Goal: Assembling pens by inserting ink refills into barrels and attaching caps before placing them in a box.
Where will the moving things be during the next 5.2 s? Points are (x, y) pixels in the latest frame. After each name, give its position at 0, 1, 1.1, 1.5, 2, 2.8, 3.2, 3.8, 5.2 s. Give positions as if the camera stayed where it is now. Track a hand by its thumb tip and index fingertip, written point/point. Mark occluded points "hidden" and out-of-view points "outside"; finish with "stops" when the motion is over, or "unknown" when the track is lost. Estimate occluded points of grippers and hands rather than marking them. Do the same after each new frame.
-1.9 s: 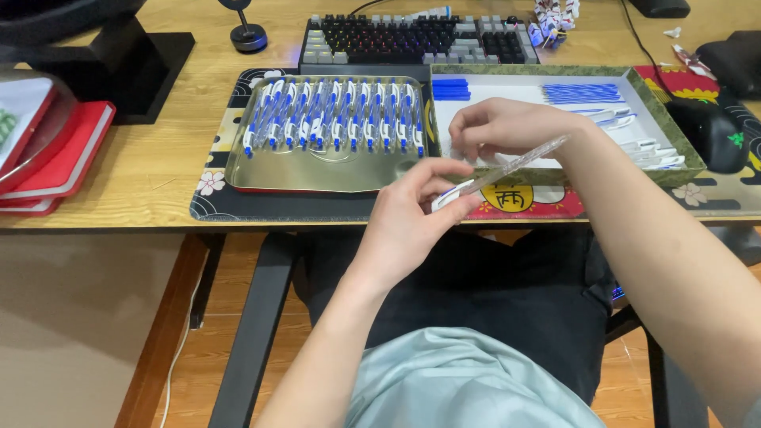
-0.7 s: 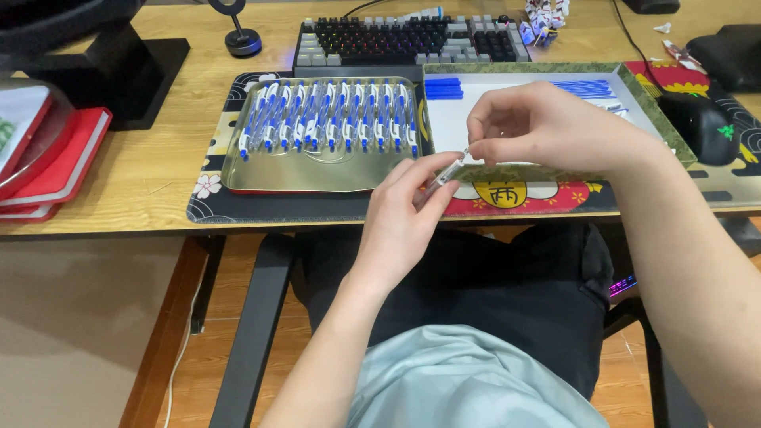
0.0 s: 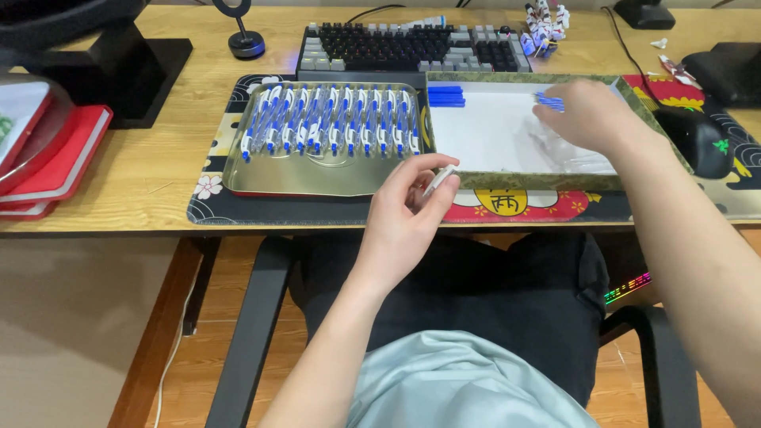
clear pen barrel with white clip: (435, 185) (435, 197) (438, 200) (412, 195) (429, 201) (439, 209) (438, 208) (425, 199) (431, 193)
blue ink refill: hidden hidden (542, 108) (466, 172) (475, 184) hidden hidden hidden hidden
blue pen plunger cap: hidden hidden hidden hidden hidden hidden hidden (454, 119) (474, 149)
left hand: (453, 181)/(457, 169) (458, 194)/(453, 180) (462, 198)/(457, 186) (440, 182)/(442, 181) (460, 194)/(463, 188) (469, 198)/(474, 199) (467, 199)/(472, 200) (451, 182)/(457, 180) (453, 179)/(460, 172)
right hand: (536, 107)/(544, 97) (559, 118)/(573, 124) (559, 115)/(562, 115) (482, 173)/(473, 179) (492, 183)/(483, 191) (446, 123)/(443, 106) (451, 112)/(443, 108) (461, 133)/(452, 116) (452, 171)/(451, 170)

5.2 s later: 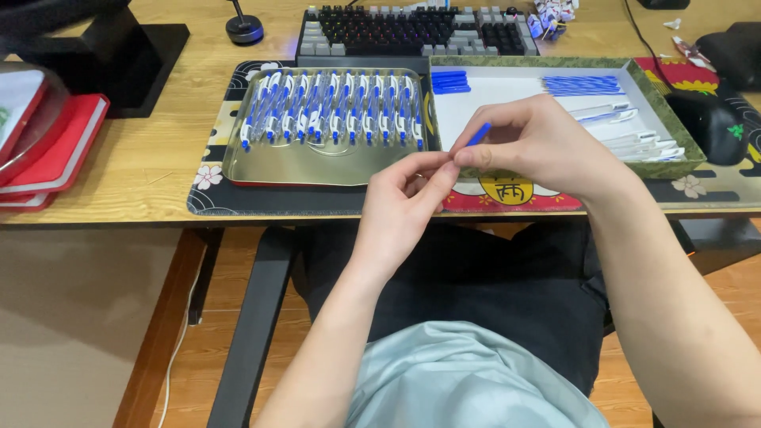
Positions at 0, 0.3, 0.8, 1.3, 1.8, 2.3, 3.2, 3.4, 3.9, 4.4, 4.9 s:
clear pen barrel with white clip: (433, 182) (427, 181) (430, 178) (444, 186) (464, 181) (416, 147) (288, 84) (290, 86) hidden hidden hidden
blue pen plunger cap: (477, 137) (458, 142) (464, 151) (470, 160) (476, 169) (423, 131) hidden hidden hidden hidden hidden
left hand: (456, 168)/(462, 160) (447, 166)/(452, 158) (451, 164)/(456, 156) (459, 168)/(465, 168) (477, 184)/(474, 139) (435, 152)/(421, 133) (262, 88)/(282, 92) (263, 91)/(283, 102) (274, 89)/(282, 99) (290, 79)/(292, 79) (345, 120)/(361, 118)
right hand: (455, 159)/(454, 158) (468, 128)/(465, 132) (453, 153)/(453, 162) (477, 156)/(453, 173) (512, 129)/(484, 131) (495, 143)/(470, 146) (533, 144)/(511, 144) (560, 130)/(542, 131) (586, 132)/(577, 133) (587, 146)/(586, 150) (584, 136)/(580, 140)

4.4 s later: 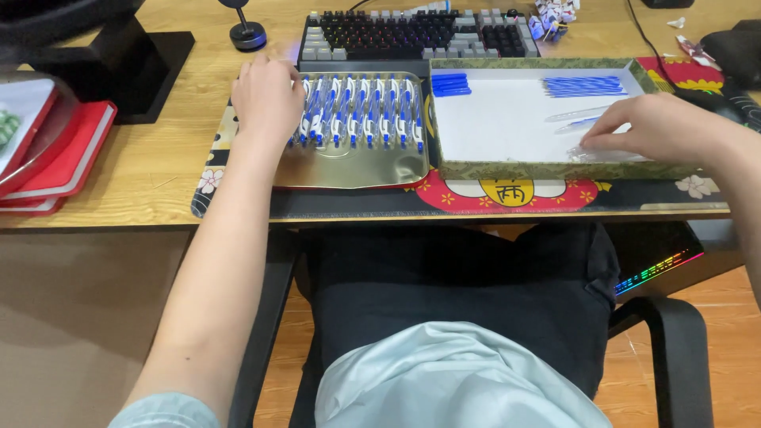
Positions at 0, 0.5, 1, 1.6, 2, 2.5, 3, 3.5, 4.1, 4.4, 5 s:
clear pen barrel with white clip: hidden (595, 143) (553, 96) (423, 123) (431, 128) (432, 131) (436, 134) (431, 146) (403, 199) (413, 170) (415, 174)
small metal spring: hidden hidden hidden hidden hidden hidden hidden hidden (453, 114) (434, 141) (442, 148)
left hand: (293, 81)/(296, 80) (345, 120)/(361, 117) (392, 133)/(408, 126) (416, 144)/(415, 122) (418, 147)/(420, 125) (419, 148)/(421, 126) (422, 148)/(426, 128) (405, 133)/(415, 127) (417, 150)/(423, 138) (433, 155)/(447, 154) (437, 159)/(448, 152)
right hand: (590, 143)/(588, 148) (586, 134)/(583, 138) (563, 61)/(567, 58) (471, 138)/(468, 131) (451, 159)/(442, 157) (451, 157)/(442, 157) (452, 158)/(440, 151) (446, 153)/(440, 149) (461, 106)/(450, 101) (439, 134)/(435, 136) (449, 143)/(452, 147)

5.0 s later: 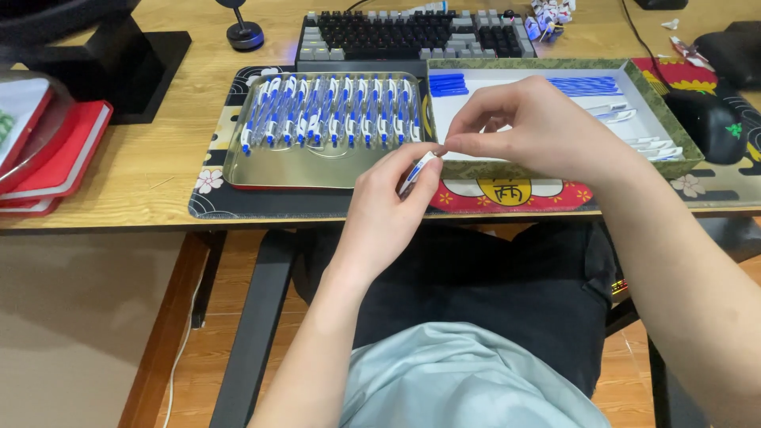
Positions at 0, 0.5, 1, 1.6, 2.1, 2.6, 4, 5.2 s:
clear pen barrel with white clip: (414, 176) (419, 181) (419, 179) (417, 181) (423, 182) (426, 185) (404, 175) (404, 179)
blue ink refill: hidden hidden hidden hidden hidden (543, 63) (474, 91) (445, 126)
left hand: (436, 161)/(447, 154) (443, 169)/(450, 163) (440, 170)/(451, 163) (439, 170)/(450, 163) (446, 171)/(458, 166) (448, 173)/(461, 166) (429, 157)/(436, 156) (433, 153)/(439, 160)
right hand: (448, 145)/(451, 149) (440, 159)/(452, 164) (536, 74)/(530, 92) (566, 95)/(560, 86) (569, 92)/(577, 96) (546, 67)/(550, 63) (454, 104)/(446, 115) (439, 138)/(427, 133)

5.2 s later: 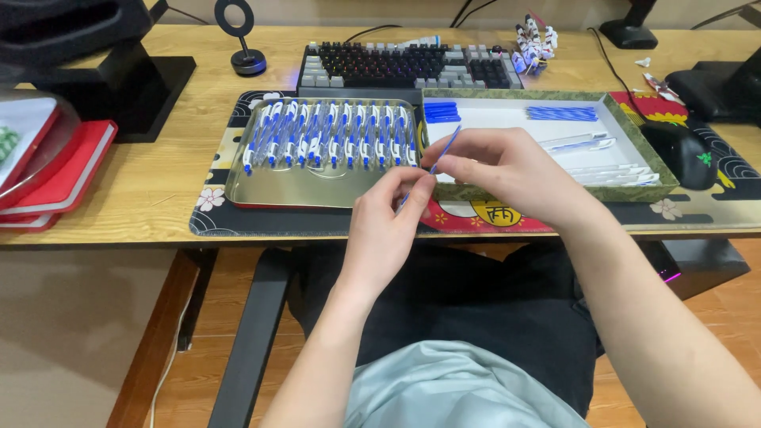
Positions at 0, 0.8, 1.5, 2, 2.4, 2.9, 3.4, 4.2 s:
blue pen plunger cap: hidden hidden hidden hidden hidden (440, 131) (441, 133) (456, 164)
left hand: (432, 176)/(437, 182) (430, 182)/(435, 193) (434, 184)/(436, 195) (446, 191)/(451, 196) (442, 190)/(447, 194) (439, 189)/(444, 191) (423, 176)/(428, 175) (439, 184)/(444, 181)
right hand: (438, 162)/(426, 157) (658, 143)/(680, 122) (677, 118)/(705, 106) (448, 131)/(442, 120) (439, 140)/(439, 129) (450, 135)/(443, 127) (454, 143)/(437, 130) (449, 167)/(443, 156)

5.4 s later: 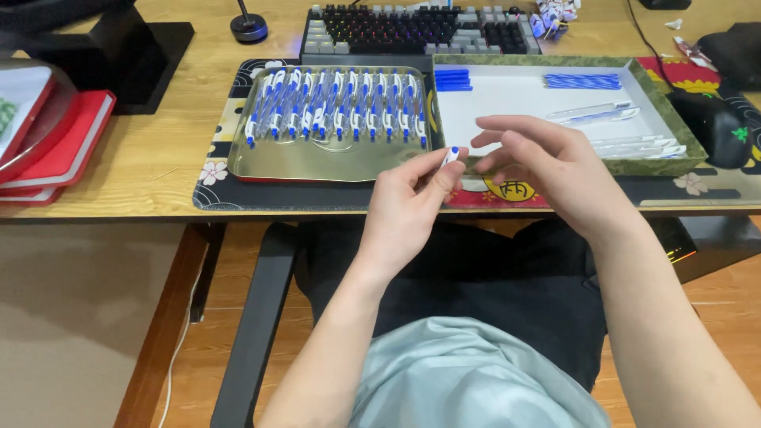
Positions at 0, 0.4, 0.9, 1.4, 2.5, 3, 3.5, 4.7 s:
clear pen barrel with white clip: (447, 162) (400, 125) (332, 75) hidden hidden hidden hidden hidden
blue pen plunger cap: (454, 150) (404, 98) hidden hidden hidden hidden hidden hidden
clear pen barrel with white clip: (594, 118) (594, 118) (594, 118) hidden (573, 120) (486, 76) (403, 125) (401, 143)
left hand: (459, 162)/(463, 150) (399, 142)/(396, 111) (315, 84)/(323, 88) (319, 99)/(327, 90) (341, 89)/(334, 91) (442, 101)/(456, 91) (395, 136)/(389, 129) (415, 143)/(425, 126)
right hand: (504, 138)/(476, 126) (488, 149)/(463, 151) (512, 133)/(488, 142) (576, 128)/(577, 127) (574, 114)/(574, 111) (494, 77)/(486, 76) (447, 155)/(445, 155) (463, 98)/(452, 98)

